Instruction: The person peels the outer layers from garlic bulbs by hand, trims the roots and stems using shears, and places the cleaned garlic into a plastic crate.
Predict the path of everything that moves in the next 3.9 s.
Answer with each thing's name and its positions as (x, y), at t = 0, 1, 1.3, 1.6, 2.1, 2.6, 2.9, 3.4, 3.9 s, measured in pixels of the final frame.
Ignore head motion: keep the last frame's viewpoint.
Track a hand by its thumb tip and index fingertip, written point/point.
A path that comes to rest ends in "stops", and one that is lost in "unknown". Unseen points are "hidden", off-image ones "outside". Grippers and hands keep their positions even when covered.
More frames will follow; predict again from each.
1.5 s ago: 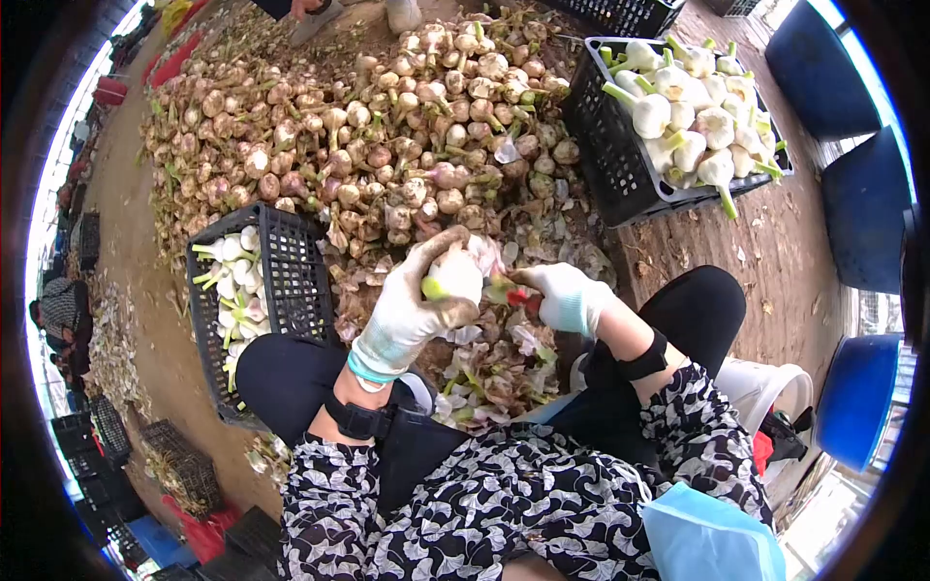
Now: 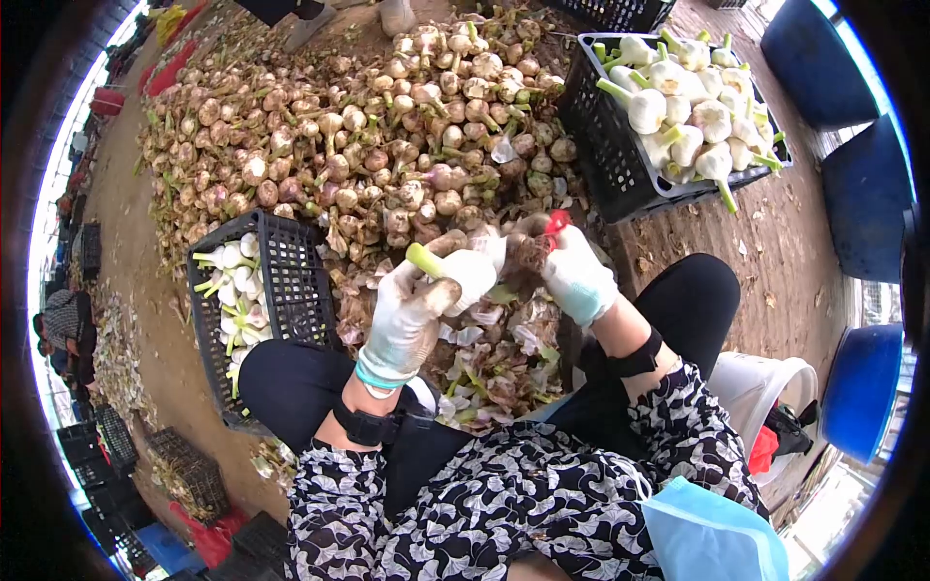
red-handled shears: (554, 229) (538, 262) (508, 281) (490, 295) (478, 304) (522, 270) (502, 281) (507, 284) (497, 316)
white garlic bulb: (466, 276) (429, 288) (429, 298) (427, 293) (420, 300) (426, 293) (433, 308) (443, 307) (443, 324)
left hand: (449, 286)/(457, 241) (402, 252)/(414, 218) (405, 261)/(411, 218) (410, 273)/(403, 220) (408, 260)/(399, 220) (391, 257)/(400, 206) (408, 270)/(415, 205) (444, 301)/(450, 238) (418, 258)/(441, 229)
right hand: (514, 246)/(506, 238) (487, 268)/(484, 241) (464, 282)/(477, 264) (452, 297)/(471, 283) (460, 302)/(473, 283) (521, 284)/(510, 276) (495, 278)/(478, 256) (507, 277)/(497, 258) (489, 309)/(459, 288)

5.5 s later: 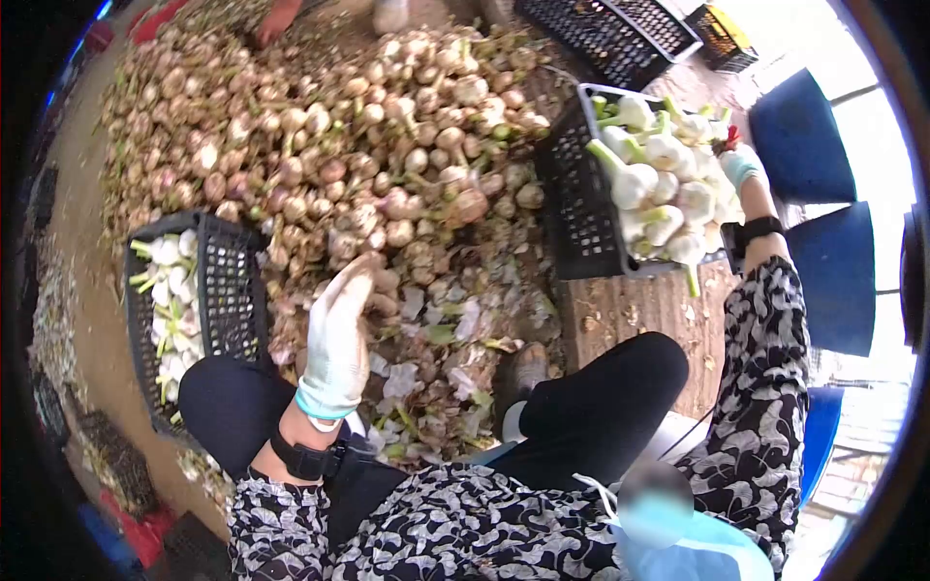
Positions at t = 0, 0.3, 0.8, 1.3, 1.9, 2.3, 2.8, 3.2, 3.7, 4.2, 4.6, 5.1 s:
red-handled shears: (728, 139) (484, 182) (464, 250) (548, 334) (568, 365) (536, 347) (524, 346) (497, 324) (516, 311) (546, 290) (526, 301) (493, 328)
garlic bulb with purple patch: (466, 206) (466, 206) (435, 226) (421, 318) (467, 368) (444, 346) (411, 344) (414, 357) (423, 345) (430, 347) (436, 349) (395, 338)
left hand: (359, 276)/(377, 259) (344, 281)/(358, 261) (345, 283)/(383, 274) (454, 370)/(390, 274) (481, 416)/(433, 328) (423, 332)/(436, 305) (450, 384)/(426, 302) (408, 396)/(418, 309) (424, 373)/(416, 300) (428, 367)/(434, 308) (425, 367)/(431, 301) (377, 305)/(389, 276)
right hand: (706, 136)/(713, 128) (505, 183)/(511, 169) (433, 235)/(439, 191) (490, 311)/(494, 295) (520, 390)/(510, 332) (482, 346)/(479, 324) (484, 344)/(477, 321) (506, 337)/(491, 318) (471, 321)/(472, 306) (489, 306)/(489, 300) (475, 325)/(477, 310) (438, 330)/(442, 316)

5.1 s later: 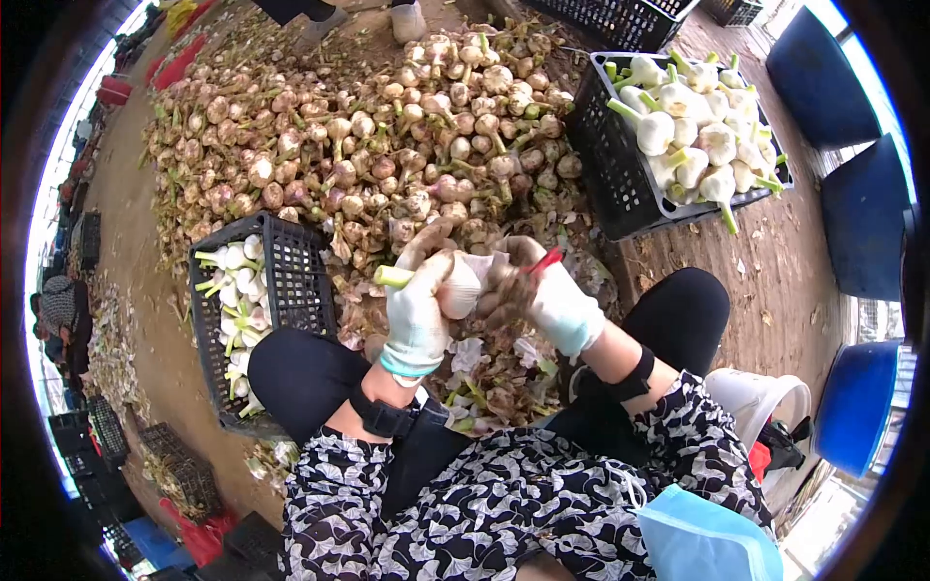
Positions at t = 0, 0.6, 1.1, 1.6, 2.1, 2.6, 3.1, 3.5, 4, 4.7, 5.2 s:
red-handled shears: (542, 263) (518, 289) (516, 236) (685, 80) (521, 140) (490, 171) (536, 254) (539, 252) (507, 267) (548, 225) (502, 330)
garlic bulb with purple patch: (455, 286) (450, 271) (360, 286) (667, 83) (721, 109) stops
small white garlic bulb: hidden hidden hidden hidden hidden (440, 170) (449, 260) (462, 263) (450, 263) (457, 273) (450, 277)
left hand: (436, 253)/(445, 230) (421, 247)/(430, 232) (333, 276)/(337, 252) (357, 269)/(368, 247) (381, 253)/(387, 234) (382, 253)/(390, 235) (466, 292)/(425, 230) (485, 298)/(445, 229) (407, 238)/(449, 235) (486, 286)/(466, 245) (458, 302)/(456, 241)
right hand: (492, 268)/(495, 259) (524, 308)/(507, 283) (509, 272)/(482, 250) (674, 73)/(669, 56) (521, 144)/(525, 150) (495, 191)/(484, 194) (478, 246)/(483, 228) (485, 243)/(480, 226) (496, 265)/(481, 238) (530, 241)/(512, 237) (518, 319)/(512, 315)

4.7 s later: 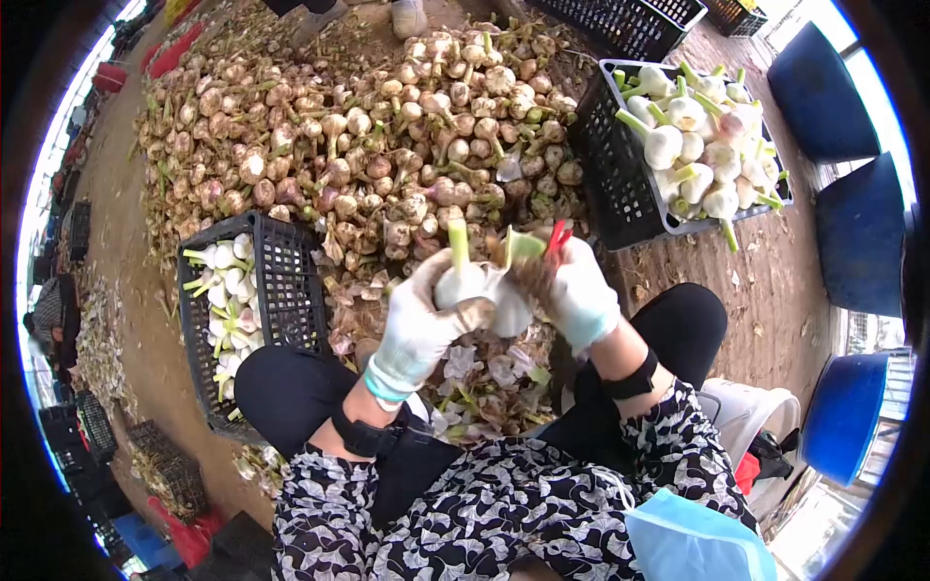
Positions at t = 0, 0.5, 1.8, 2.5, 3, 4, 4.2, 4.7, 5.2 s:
red-handled shears: (555, 241) (500, 342) (554, 235) (475, 324) (452, 395) (469, 232) (519, 287) (555, 265) (517, 283)
small white garlic bulb: (461, 289) (454, 294) (428, 296) (414, 331) (368, 313) hidden hidden hidden hidden
white garlic bulb: hidden hidden hidden hidden hidden (411, 238) (434, 303) (462, 281) (455, 279)
left hand: (491, 305)/(469, 259) (463, 323)/(460, 255) (400, 263)/(410, 241) (404, 286)/(426, 278) (337, 273)/(353, 257) (343, 262)/(379, 248) (407, 285)/(445, 267) (509, 323)/(455, 239) (415, 249)/(471, 262)
right hand: (536, 258)/(517, 252) (517, 332)/(510, 327) (531, 249)/(512, 245) (451, 330)/(441, 303) (475, 390)/(462, 381) (460, 237)/(437, 216) (487, 284)/(477, 240) (496, 260)/(487, 236) (514, 286)/(495, 260)

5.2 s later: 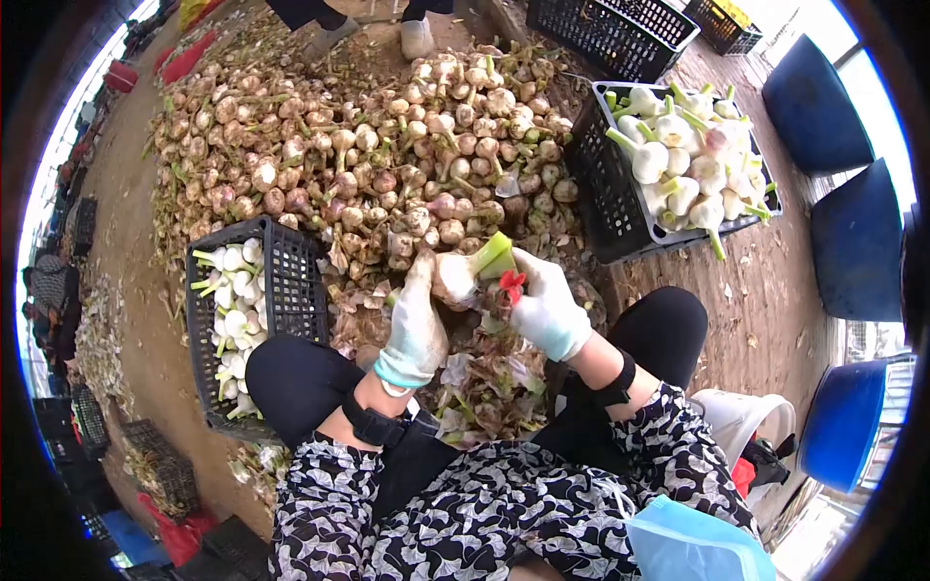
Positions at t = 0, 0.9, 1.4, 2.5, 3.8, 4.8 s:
red-handled shears: (510, 285) (513, 318) (559, 259) (517, 263) (621, 212) (536, 234)
white garlic bulb: (453, 279) (450, 290) (462, 292) (425, 302) (609, 203) (705, 165)
left hand: (418, 249)/(468, 263) (469, 316)/(457, 253) (478, 317)/(462, 256) (396, 255)/(424, 250) (393, 238)/(416, 217) (418, 259)/(432, 253)
right hand: (508, 288)/(491, 263) (530, 314)/(520, 308) (517, 273)/(522, 267) (493, 271)/(496, 266) (603, 209)/(592, 195) (546, 244)/(536, 233)

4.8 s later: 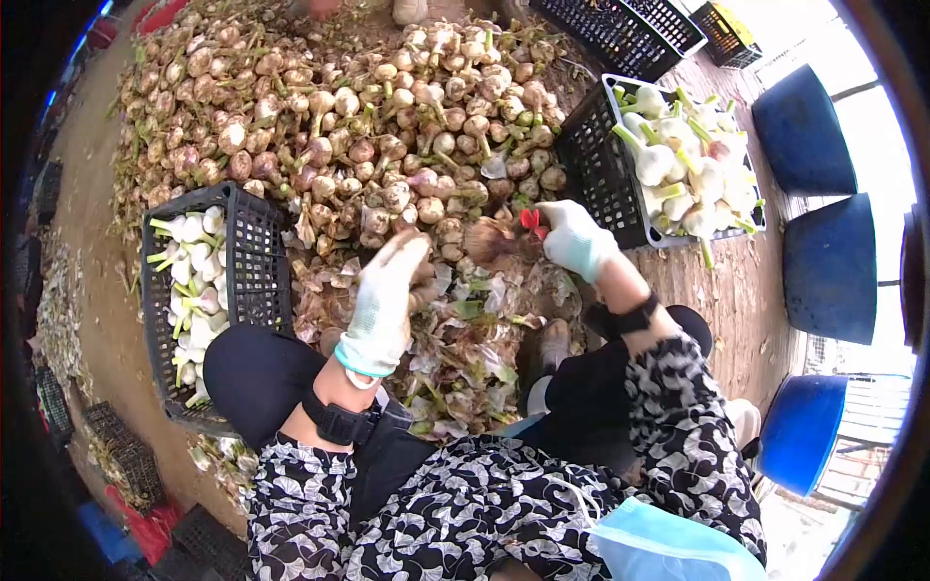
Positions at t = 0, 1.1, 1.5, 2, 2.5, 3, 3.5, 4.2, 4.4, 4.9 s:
red-handled shears: (532, 224) (565, 257) (554, 259) (586, 219) (547, 262) (553, 263) (580, 251) (559, 240) (543, 278) (559, 257)
large pinkish garlic bulb: (488, 241) (481, 254) (466, 261) (472, 280) (472, 277) (477, 275) (491, 286) (461, 278) (462, 284) (441, 285)
left hand: (409, 244)/(423, 237) (496, 268)/(468, 217) (475, 264)/(475, 238) (469, 290)/(467, 231) (493, 306)/(466, 240) (492, 299)/(466, 240) (485, 303)/(474, 243) (439, 245)/(460, 240) (442, 247)/(455, 233) (416, 239)/(436, 234)
right hand: (542, 236)/(532, 223) (519, 262)/(510, 242) (514, 270)/(507, 241) (574, 224)/(562, 213) (504, 280)/(506, 264) (509, 275)/(511, 273) (538, 270)/(506, 240) (517, 258)/(514, 244) (493, 287)/(498, 250) (509, 269)/(506, 262)

